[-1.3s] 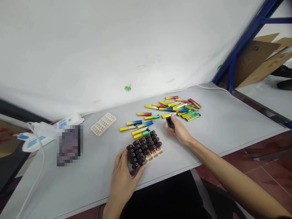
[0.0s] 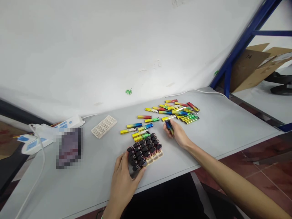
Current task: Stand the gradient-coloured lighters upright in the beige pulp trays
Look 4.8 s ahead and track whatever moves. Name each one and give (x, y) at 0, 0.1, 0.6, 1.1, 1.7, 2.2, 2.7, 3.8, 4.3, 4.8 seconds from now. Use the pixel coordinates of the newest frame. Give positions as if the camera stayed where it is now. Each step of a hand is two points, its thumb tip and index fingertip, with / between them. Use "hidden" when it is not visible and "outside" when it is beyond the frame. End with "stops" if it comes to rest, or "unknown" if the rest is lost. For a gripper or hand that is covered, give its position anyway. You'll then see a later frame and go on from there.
blue-yellow gradient lighter: (170, 127) (166, 127) (155, 159) (149, 159) stops
blue-yellow gradient lighter: hidden hidden hidden hidden hidden (180, 113) (163, 120) (167, 124) (165, 124) (175, 137)
right hand: (170, 119)/(166, 130) (166, 125)/(164, 131) (159, 164)/(158, 154) (152, 167)/(150, 160) (180, 116)/(181, 111) (180, 112)/(178, 111) (162, 113)/(164, 117) (166, 115)/(167, 130) (165, 118)/(163, 130) (176, 138)/(176, 133)

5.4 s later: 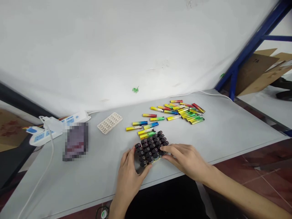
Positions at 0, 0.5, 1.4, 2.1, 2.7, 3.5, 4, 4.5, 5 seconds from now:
beige pulp tray filled with lighters: (152, 151) (153, 151) (152, 152) (152, 152) (152, 150) (152, 152) (128, 161) (110, 152) (106, 126)
beige pulp tray: (110, 122) (110, 122) (110, 122) (110, 122) (110, 122) (110, 122) (110, 122) (115, 116) (158, 140)
blue-yellow gradient lighter: (156, 156) (156, 156) (156, 156) (156, 156) (156, 156) (156, 156) (156, 156) (111, 157) hidden
blue-yellow gradient lighter: (162, 154) (162, 153) (162, 153) (162, 153) (162, 153) (162, 153) (162, 153) (119, 152) hidden
blue-yellow gradient lighter: (151, 125) (151, 125) (174, 118) (173, 118) (174, 131) (167, 149) (145, 158) (126, 148) hidden
left hand: (147, 162)/(135, 146) (147, 162)/(135, 146) (146, 162)/(136, 146) (146, 162)/(135, 146) (147, 162)/(135, 147) (146, 165)/(132, 145) (123, 173)/(108, 154) (108, 162)/(94, 148) (107, 132)/(94, 126)
right hand: (165, 158)/(163, 151) (161, 123)/(158, 120) (174, 109)/(172, 119) (172, 110)/(174, 118) (173, 127)/(173, 128) (168, 155)/(167, 149) (127, 120)/(126, 120) (123, 117)/(125, 117) (173, 146)/(172, 146)

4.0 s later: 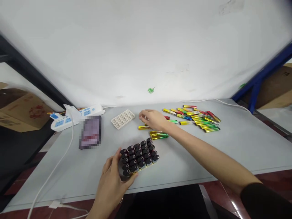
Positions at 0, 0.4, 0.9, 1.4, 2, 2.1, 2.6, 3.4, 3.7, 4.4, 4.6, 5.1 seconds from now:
beige pulp tray filled with lighters: (140, 159) (123, 147) (120, 121) (123, 111) stops
beige pulp tray: (123, 119) (129, 113) (172, 142) (167, 146) (169, 141) (168, 141) (167, 141) (173, 144) (177, 143) (176, 146) (177, 146) (178, 145)
blue-yellow gradient lighter: (142, 165) (125, 152) hidden hidden hidden hidden hidden hidden hidden hidden hidden hidden
blue-yellow gradient lighter: (149, 161) (132, 148) hidden hidden hidden hidden hidden hidden hidden hidden hidden hidden
blue-yellow gradient lighter: (156, 158) (138, 145) hidden hidden hidden hidden hidden hidden hidden hidden hidden hidden
silver-yellow gradient lighter: (186, 123) (186, 123) (186, 123) (186, 123) (185, 123) (185, 123) (184, 123) (191, 121) (186, 122) (188, 122) (187, 123) (178, 126)
left hand: (133, 170)/(121, 148) (119, 156)/(107, 140) (120, 127)/(109, 120) (120, 118)/(107, 109) (167, 144)/(168, 135) (164, 142)/(167, 135) (161, 136)/(163, 132) (166, 152)/(164, 143) (167, 149)/(165, 139) (167, 161)/(163, 137) (168, 159)/(164, 140) (170, 156)/(167, 138)
right hand: (141, 118)/(140, 118) (136, 115)/(138, 115) (188, 150)/(186, 151) (180, 152)/(180, 154) (175, 120)/(175, 122) (175, 122)/(175, 124) (189, 121)/(188, 122) (190, 115)/(192, 117) (185, 115)/(185, 126) (188, 113)/(189, 127) (187, 116)/(189, 127) (178, 126)/(177, 124)

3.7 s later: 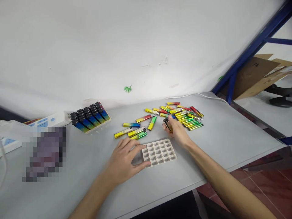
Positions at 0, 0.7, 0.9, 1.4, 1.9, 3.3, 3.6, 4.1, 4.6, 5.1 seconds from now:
silver-yellow gradient lighter: (167, 125) (171, 124) (171, 124) (158, 134) (144, 147) (137, 151) stops
silver-yellow gradient lighter: hidden hidden hidden hidden hidden (165, 123) (166, 123) (166, 123) (158, 131) (148, 141)
left hand: (148, 161)/(145, 148) (149, 174)/(144, 146) (149, 172)/(145, 149) (151, 169)/(148, 146) (151, 170)/(143, 153) (142, 148)/(141, 147) (143, 148)/(141, 147) (142, 149)/(142, 148) (145, 150)/(146, 149) (145, 151)/(144, 152)
right hand: (166, 117)/(166, 130) (169, 114)/(171, 130) (168, 117)/(171, 130) (156, 133)/(157, 130) (143, 152)/(144, 143) (165, 112)/(159, 125) (164, 113)/(164, 127) (164, 113)/(168, 130) unknown

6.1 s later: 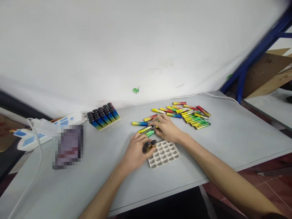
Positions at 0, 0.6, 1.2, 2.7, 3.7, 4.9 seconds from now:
silver-yellow gradient lighter: (146, 129) (167, 122) (169, 124) (157, 140) (157, 144) (157, 144)
silver-yellow gradient lighter: hidden hidden hidden hidden (189, 112) (171, 119)
left hand: (154, 147)/(152, 146) (151, 150)/(150, 149) (153, 148)/(152, 144) (157, 152)/(153, 146) (150, 153)/(148, 138) (148, 153)/(147, 138)
right hand: (155, 129)/(149, 126) (167, 115)/(163, 122) (167, 115)/(171, 130) (155, 144)/(157, 137) (185, 113)/(183, 110) (171, 114)/(165, 115)

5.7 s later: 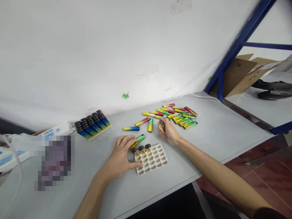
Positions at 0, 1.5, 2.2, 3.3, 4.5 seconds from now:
silver-yellow gradient lighter: (162, 125) (152, 143) stops
silver-yellow gradient lighter: hidden hidden hidden (169, 113) (167, 123)
left hand: (142, 164)/(140, 141) (142, 155)/(140, 148) (142, 154)/(139, 152) (139, 152)/(135, 153) (139, 152)/(136, 152)
right hand: (160, 117)/(165, 130) (153, 142)/(154, 138) (174, 116)/(171, 114) (166, 114)/(165, 112) (164, 117)/(168, 129)

